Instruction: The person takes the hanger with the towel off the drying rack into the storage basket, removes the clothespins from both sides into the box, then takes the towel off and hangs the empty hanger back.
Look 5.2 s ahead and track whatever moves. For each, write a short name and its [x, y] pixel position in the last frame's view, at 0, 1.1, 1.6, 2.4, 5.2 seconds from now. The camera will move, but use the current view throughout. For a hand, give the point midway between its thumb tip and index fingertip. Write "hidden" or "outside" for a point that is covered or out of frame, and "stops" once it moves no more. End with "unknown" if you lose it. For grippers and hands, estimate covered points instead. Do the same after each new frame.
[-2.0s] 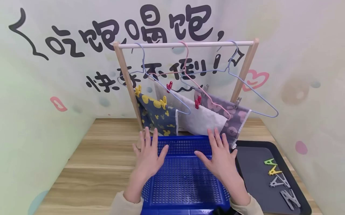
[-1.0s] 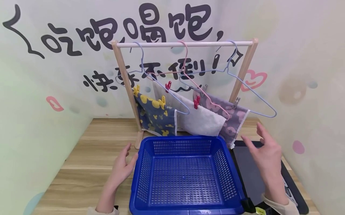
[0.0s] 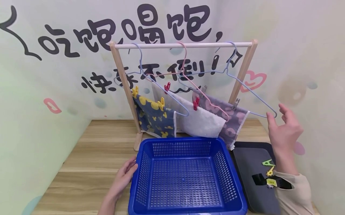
light blue wire hanger: [226, 72] [226, 72] [226, 72] [238, 64] hidden
gray clothespin: [236, 103] [235, 105] [235, 105] [246, 100] hidden
gray clothespin: [204, 90] [203, 90] [204, 90] [211, 85] hidden
left hand: [136, 161] [139, 166] stops
right hand: [272, 108] [260, 106] [259, 105] [276, 99] unknown

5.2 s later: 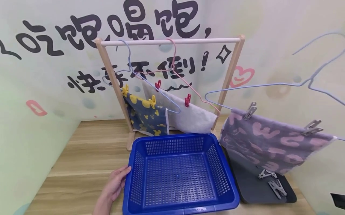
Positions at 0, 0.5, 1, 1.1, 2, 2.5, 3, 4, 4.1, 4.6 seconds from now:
light blue wire hanger: hidden hidden [278, 66] [270, 66] [208, 84] [187, 110] [186, 123] [181, 130] [178, 132] [177, 135]
purple towel with pink letters: hidden hidden [238, 139] [234, 140] [190, 151] [184, 168] [183, 180] [180, 184] stops
gray clothespin: hidden hidden [279, 117] [273, 118] [226, 127] [212, 146] [209, 157] [202, 162] [201, 164] [200, 166]
gray clothespin: hidden hidden [218, 108] [212, 109] [168, 129] [161, 151] [162, 162] [161, 164] [160, 166] [160, 170]
left hand: [134, 166] [134, 166] [133, 166] [132, 166] [134, 166] [133, 166] [128, 161] [127, 157] [128, 158] [130, 164]

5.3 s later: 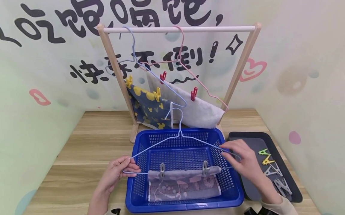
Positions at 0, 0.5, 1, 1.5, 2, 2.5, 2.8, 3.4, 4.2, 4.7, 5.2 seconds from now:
gray clothespin: [205, 168] [205, 169] [206, 170] [205, 171] [205, 166] [224, 150] [250, 144] [248, 159] [247, 164] stops
right hand: [219, 150] [200, 167] [204, 170] [204, 171] [207, 164] [229, 148] [250, 145] [246, 155] [245, 158] [249, 141] [205, 145]

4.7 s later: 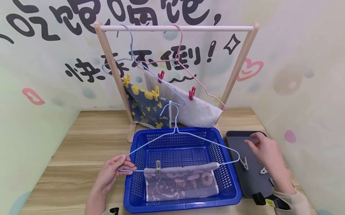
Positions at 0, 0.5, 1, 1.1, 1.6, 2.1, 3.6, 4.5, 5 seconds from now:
gray clothespin: [158, 167] [158, 167] [159, 166] [159, 166] [159, 166] [161, 164] [247, 138] [257, 170] [255, 172]
right hand: [247, 140] [203, 145] [162, 165] [159, 166] [157, 169] [157, 167] [245, 139] [256, 169] [255, 171]

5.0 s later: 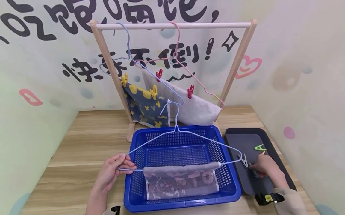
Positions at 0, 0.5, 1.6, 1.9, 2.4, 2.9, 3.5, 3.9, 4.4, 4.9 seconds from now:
light blue wire hanger: [176, 127] hidden hidden [178, 130] [178, 130] [178, 132] [187, 120] [190, 103] [188, 89] [188, 86]
purple towel with pink letters: [182, 180] hidden hidden [182, 182] [182, 183] [182, 181] [185, 168] [186, 153] [188, 143] [189, 146]
right hand: [254, 168] [253, 169] [229, 144] [221, 150] [222, 152] [224, 152] [237, 143] [241, 131] [244, 122] [243, 120]

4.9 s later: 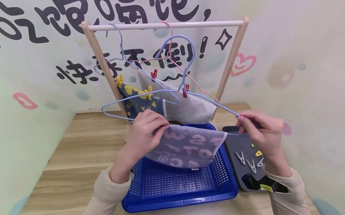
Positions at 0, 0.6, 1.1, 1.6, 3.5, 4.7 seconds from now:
light blue wire hanger: [182, 86] [182, 90] [196, 105] [225, 114] [289, 58] [229, 39]
purple towel with pink letters: [183, 146] [179, 143] [171, 136] [144, 133] [166, 167] [163, 169]
left hand: [168, 125] [171, 115] [146, 100] [109, 87] [169, 143] [160, 153]
right hand: [237, 118] [231, 121] [241, 132] [269, 146] [321, 109] [265, 76]

